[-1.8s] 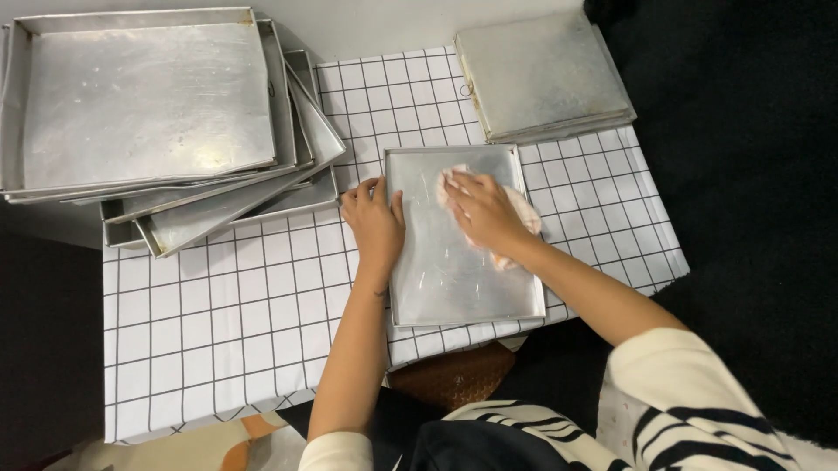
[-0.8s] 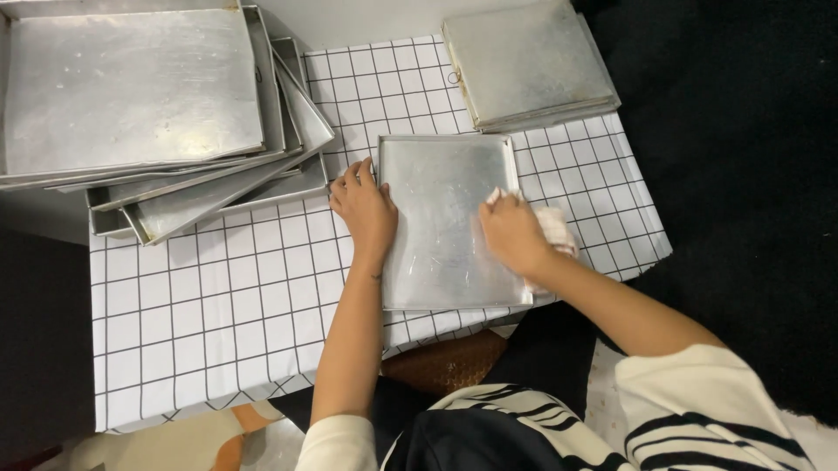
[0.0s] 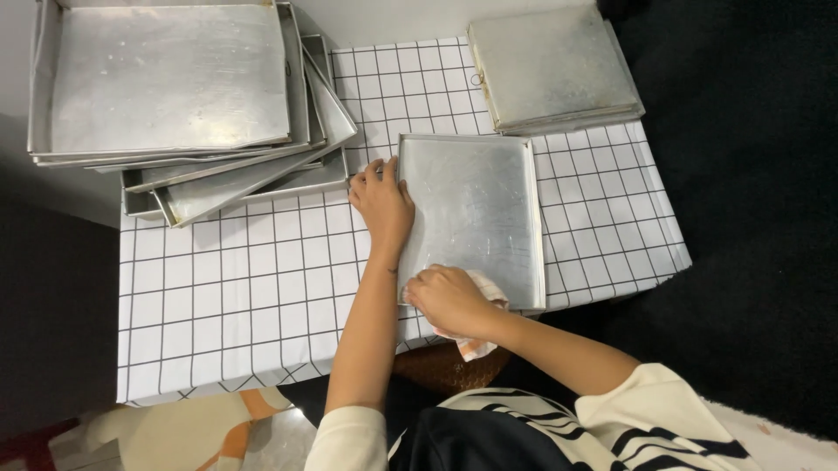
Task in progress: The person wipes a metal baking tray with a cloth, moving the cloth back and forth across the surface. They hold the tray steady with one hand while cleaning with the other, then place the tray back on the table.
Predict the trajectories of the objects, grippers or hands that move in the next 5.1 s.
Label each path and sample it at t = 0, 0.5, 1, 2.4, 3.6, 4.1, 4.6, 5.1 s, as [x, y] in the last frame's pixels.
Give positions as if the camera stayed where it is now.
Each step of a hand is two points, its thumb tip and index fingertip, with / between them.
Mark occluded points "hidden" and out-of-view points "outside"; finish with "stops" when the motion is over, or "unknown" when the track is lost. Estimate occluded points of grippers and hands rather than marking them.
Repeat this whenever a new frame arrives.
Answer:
white and orange checked cloth: [471, 311] [462, 195] [451, 189] [504, 228] [533, 260] [459, 175] [547, 182] [571, 327]
right hand: [417, 296]/[422, 298] [410, 165]/[412, 161] [404, 161]/[405, 160] [443, 223]/[438, 220] [485, 239]/[485, 241] [414, 152]/[405, 149] [508, 158]/[510, 164] [517, 309]/[525, 323]

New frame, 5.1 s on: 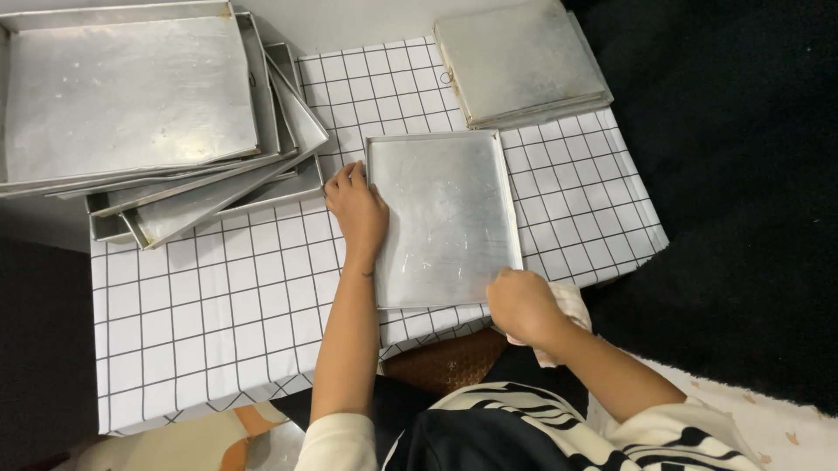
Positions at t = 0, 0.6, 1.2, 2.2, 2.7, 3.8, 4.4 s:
white and orange checked cloth: [555, 314] [448, 316] [431, 179] [444, 202] [440, 172] [524, 190] [528, 174]
right hand: [501, 300]/[510, 313] [395, 279]/[395, 285] [371, 155]/[373, 152] [380, 192]/[377, 190] [379, 160]/[375, 156] [484, 169]/[489, 177] [486, 153]/[489, 161]

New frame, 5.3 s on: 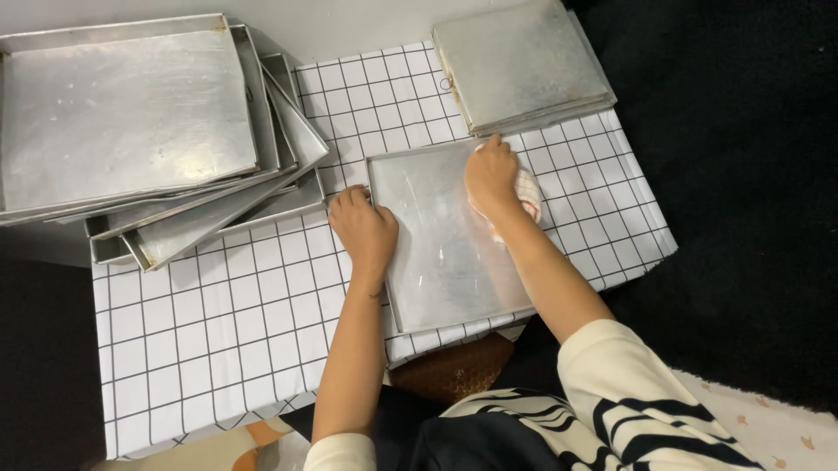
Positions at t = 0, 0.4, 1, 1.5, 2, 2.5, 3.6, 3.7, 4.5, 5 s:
shallow metal baking tray: [452, 233] [456, 251] [481, 254] [494, 248] [491, 242] stops
white and orange checked cloth: [513, 196] [522, 261] [567, 285] [506, 234] [453, 228] [464, 221] [455, 222] [454, 222] [455, 220] [462, 220]
left hand: [374, 209]/[368, 194] [391, 202]/[379, 168] [386, 220]/[383, 217] [408, 272]/[390, 243] [399, 265]/[393, 231] stops
right hand: [482, 156]/[484, 159] [470, 247]/[465, 234] [523, 265]/[515, 244] [453, 221]/[448, 213] [398, 201]/[399, 199] [409, 206]/[402, 196] [400, 200]/[402, 197] [397, 196]/[399, 196] [396, 200]/[396, 201] [402, 203]/[400, 200]

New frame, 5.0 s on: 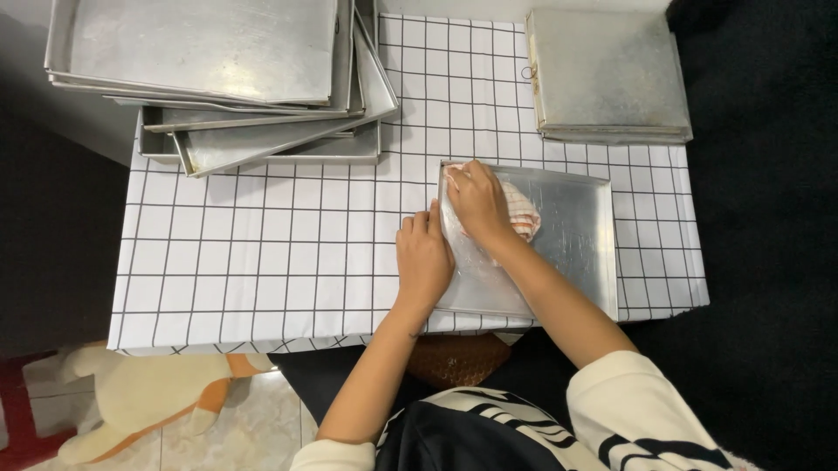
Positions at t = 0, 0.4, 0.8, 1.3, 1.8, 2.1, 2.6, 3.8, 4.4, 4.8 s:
white and orange checked cloth: [507, 213] [497, 215] [498, 216] [506, 203] [517, 218] [520, 229] [532, 242] [518, 213] [513, 209] [522, 203]
left hand: [434, 237]/[435, 207] [433, 239]/[436, 206] [432, 239]/[435, 205] [431, 239]/[436, 205] [435, 234]/[435, 206] [435, 235]/[435, 206] [461, 236]/[464, 211] [429, 241]/[434, 208] [428, 242]/[441, 220] [429, 241]/[441, 224]
right hand: [451, 180]/[450, 177] [446, 173]/[448, 180] [446, 178]/[446, 177] [450, 179]/[445, 178] [456, 190]/[463, 181] [473, 216]/[476, 180] [488, 217]/[487, 214] [462, 188]/[453, 174] [459, 185]/[446, 172] [468, 181]/[448, 174]

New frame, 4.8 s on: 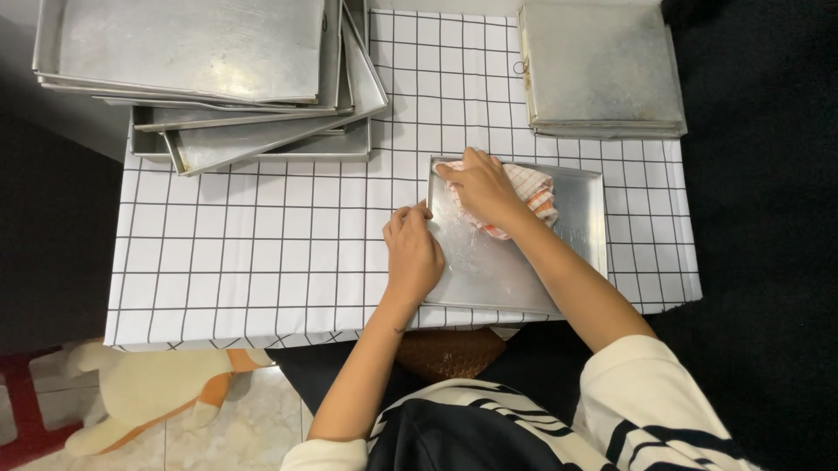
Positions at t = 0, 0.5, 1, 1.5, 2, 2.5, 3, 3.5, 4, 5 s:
white and orange checked cloth: [513, 199] [516, 203] [522, 189] [517, 198] [516, 198] [477, 220] [516, 201] [516, 193] [514, 194] [503, 226]
right hand: [460, 178]/[440, 171] [456, 186]/[441, 172] [463, 175]/[440, 168] [457, 184]/[438, 176] [458, 184]/[436, 174] [446, 181]/[430, 165] [456, 181]/[440, 174] [455, 178]/[436, 170] [453, 177]/[434, 170] [471, 205]/[451, 187]

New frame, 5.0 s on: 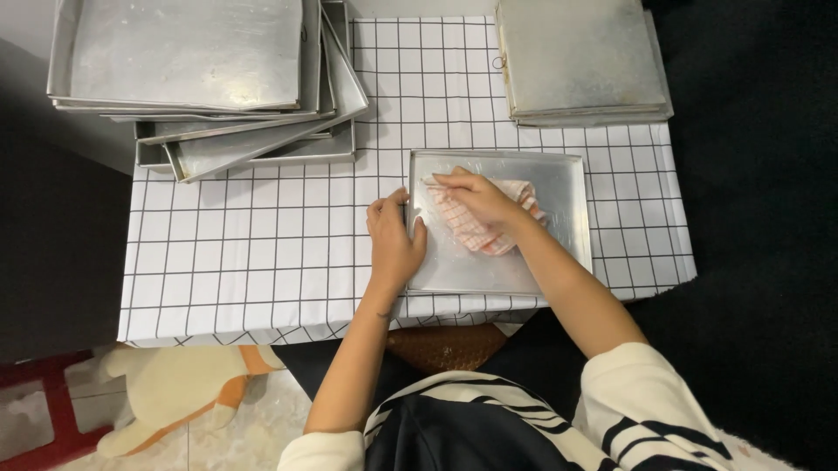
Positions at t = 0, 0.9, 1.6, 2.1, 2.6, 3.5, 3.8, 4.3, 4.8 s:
shallow metal baking tray: [498, 222] [499, 225] [499, 225] [503, 231] [504, 231] [490, 249] [472, 241] stops
white and orange checked cloth: [484, 216] [506, 250] [495, 240] [521, 216] [556, 193] [525, 219] [497, 208] [500, 171] [480, 198]
left hand: [414, 223]/[409, 205] [403, 200]/[402, 199] [385, 206]/[371, 191] [412, 233]/[401, 201] [405, 243]/[406, 197] [389, 234]/[408, 207] [392, 237]/[384, 204] [389, 228]/[394, 199] [393, 237]/[394, 203]
right hand: [452, 197]/[432, 181] [494, 231]/[473, 207] [426, 266]/[424, 239] [450, 218]/[442, 197] [493, 186]/[477, 174] [458, 236]/[450, 229] [435, 222]/[423, 213] [438, 150]/[435, 148] [437, 155]/[434, 138]

